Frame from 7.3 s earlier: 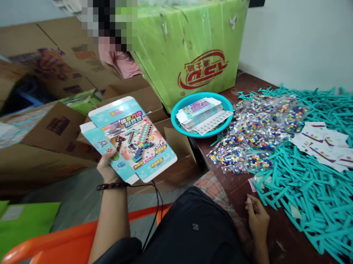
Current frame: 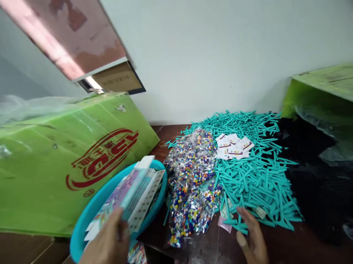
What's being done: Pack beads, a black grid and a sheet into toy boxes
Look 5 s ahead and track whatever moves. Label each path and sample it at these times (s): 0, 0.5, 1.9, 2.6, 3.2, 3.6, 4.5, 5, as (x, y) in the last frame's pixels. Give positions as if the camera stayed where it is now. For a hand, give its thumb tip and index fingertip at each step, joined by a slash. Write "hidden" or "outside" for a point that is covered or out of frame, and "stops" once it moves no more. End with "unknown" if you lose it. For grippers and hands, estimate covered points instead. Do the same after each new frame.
teal and purple toy box: (120, 198) (240, 242) outside outside (132, 219) (143, 217) (210, 223) (196, 245)
clear bag of colorful beads: hidden hidden hidden hidden (205, 201) (213, 196) (216, 165) (239, 171)
left hand: (126, 223)/(116, 204) (215, 239)/(204, 206) (222, 247)/(207, 210) (194, 244)/(199, 232) (133, 250)/(129, 238) (148, 240)/(131, 228) (204, 249)/(198, 235) outside/(185, 250)
right hand: (237, 228)/(240, 208) (255, 239)/(260, 222) (234, 233)/(230, 228) outside/(191, 239) (214, 200)/(204, 197) (211, 188)/(212, 186) (211, 172)/(217, 167) (234, 169)/(239, 161)

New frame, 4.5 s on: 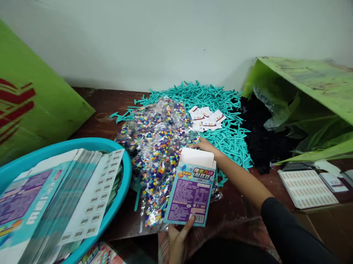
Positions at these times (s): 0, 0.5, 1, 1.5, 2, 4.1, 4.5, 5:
teal and purple toy box: (190, 192) (178, 215) (210, 211) (208, 203) (223, 208) (188, 200) (218, 194) (232, 211)
clear bag of colorful beads: (193, 139) (221, 140) (222, 167) (245, 161) (261, 146) (220, 119) (238, 142) (246, 159)
black plastic grid: hidden hidden hidden hidden (258, 140) (212, 120) (225, 146) (232, 160)
white printed sheet: hidden hidden hidden hidden hidden (201, 121) (215, 149) (224, 168)
left hand: (191, 214)/(179, 207) (173, 239)/(167, 225) (194, 211)/(187, 202) (196, 204)/(190, 198) (210, 200)/(208, 196) (173, 217)/(166, 207) (209, 215)/(199, 197) (224, 236)/(213, 210)
right hand: (189, 146)/(194, 141) (218, 138)/(219, 132) (224, 175)/(222, 170) (241, 164)/(243, 155) (255, 144)/(258, 143) (215, 117)/(216, 116) (235, 140)/(233, 137) (244, 163)/(240, 154)

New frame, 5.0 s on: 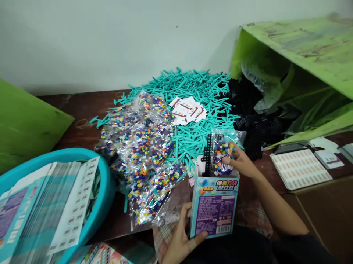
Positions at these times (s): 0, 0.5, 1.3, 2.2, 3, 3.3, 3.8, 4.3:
teal and purple toy box: (215, 205) (215, 223) (212, 228) (190, 230) (190, 214) (217, 214) (222, 220) (224, 221)
clear bag of colorful beads: (225, 153) (221, 172) (213, 179) hidden hidden hidden hidden hidden
black plastic grid: (210, 155) (206, 172) (198, 180) hidden (176, 206) (203, 202) hidden hidden
white printed sheet: (202, 165) (200, 178) (192, 188) hidden hidden hidden hidden hidden
small pink packet: (191, 181) (191, 181) hidden hidden (233, 188) (221, 198) hidden hidden
left hand: (206, 231)/(197, 206) (203, 237)/(198, 200) (203, 189)/(193, 168) (187, 222)/(162, 200) (189, 214)/(162, 198) (214, 218)/(182, 190) (213, 210)/(200, 193) (209, 207)/(215, 199)
right hand: (221, 158)/(220, 147) (223, 186)/(216, 171) (217, 183)/(210, 167) (214, 177)/(206, 175) (234, 195)/(237, 185) (229, 195)/(225, 183) (235, 208)/(224, 195) (231, 204)/(226, 200)

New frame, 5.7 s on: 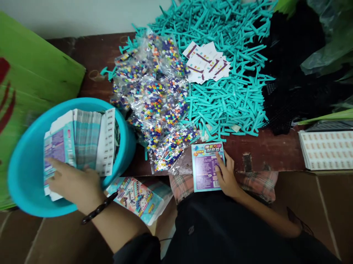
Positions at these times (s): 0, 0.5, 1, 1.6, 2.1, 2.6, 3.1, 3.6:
teal and purple toy box: (208, 167) (207, 163) (200, 158) (191, 151) stops
teal and purple toy box: (60, 154) (129, 157) (232, 162) (234, 177) (214, 184) (195, 183) (181, 188) (157, 172)
right hand: (217, 168)/(217, 152) (213, 182)/(221, 148) (247, 164)/(263, 141) (262, 149)/(243, 151) (235, 170)/(222, 167) (209, 152)/(201, 148) (187, 163)/(175, 164) (176, 135)/(174, 131)

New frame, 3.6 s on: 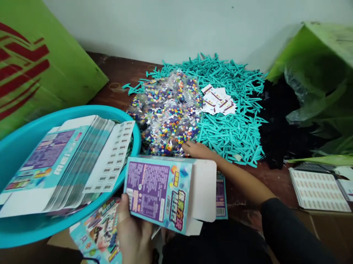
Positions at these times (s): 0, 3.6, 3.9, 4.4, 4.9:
teal and purple toy box: (163, 193) hidden hidden (240, 209) (240, 218)
clear bag of colorful beads: (179, 143) (289, 148) (306, 151) (269, 167) (246, 180)
black plastic grid: hidden (293, 138) (271, 161) (259, 163) (242, 176)
white printed sheet: hidden (278, 144) (287, 143) (253, 162) (230, 179)
right hand: (186, 155)/(184, 151) (287, 148)/(289, 147) (307, 155)/(306, 150) (270, 177)/(271, 152) (245, 185)/(247, 168)

